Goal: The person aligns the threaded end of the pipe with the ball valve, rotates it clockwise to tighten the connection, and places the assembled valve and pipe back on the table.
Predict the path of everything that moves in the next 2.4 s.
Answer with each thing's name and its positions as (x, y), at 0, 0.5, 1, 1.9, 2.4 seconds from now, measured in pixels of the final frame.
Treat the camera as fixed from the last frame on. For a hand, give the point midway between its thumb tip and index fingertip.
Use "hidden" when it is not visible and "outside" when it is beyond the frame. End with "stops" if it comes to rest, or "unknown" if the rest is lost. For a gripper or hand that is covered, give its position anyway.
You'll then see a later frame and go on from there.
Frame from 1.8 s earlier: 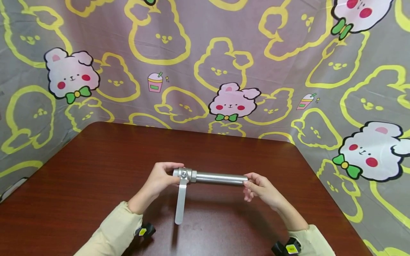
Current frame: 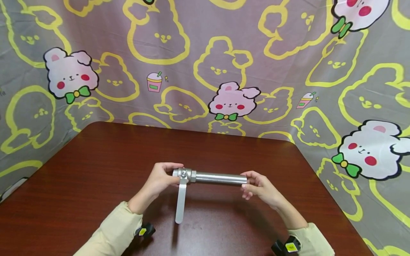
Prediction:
threaded steel pipe: (222, 178) (220, 179) (216, 180) stops
right hand: (241, 183) (238, 183) (235, 185) (231, 184) (230, 184)

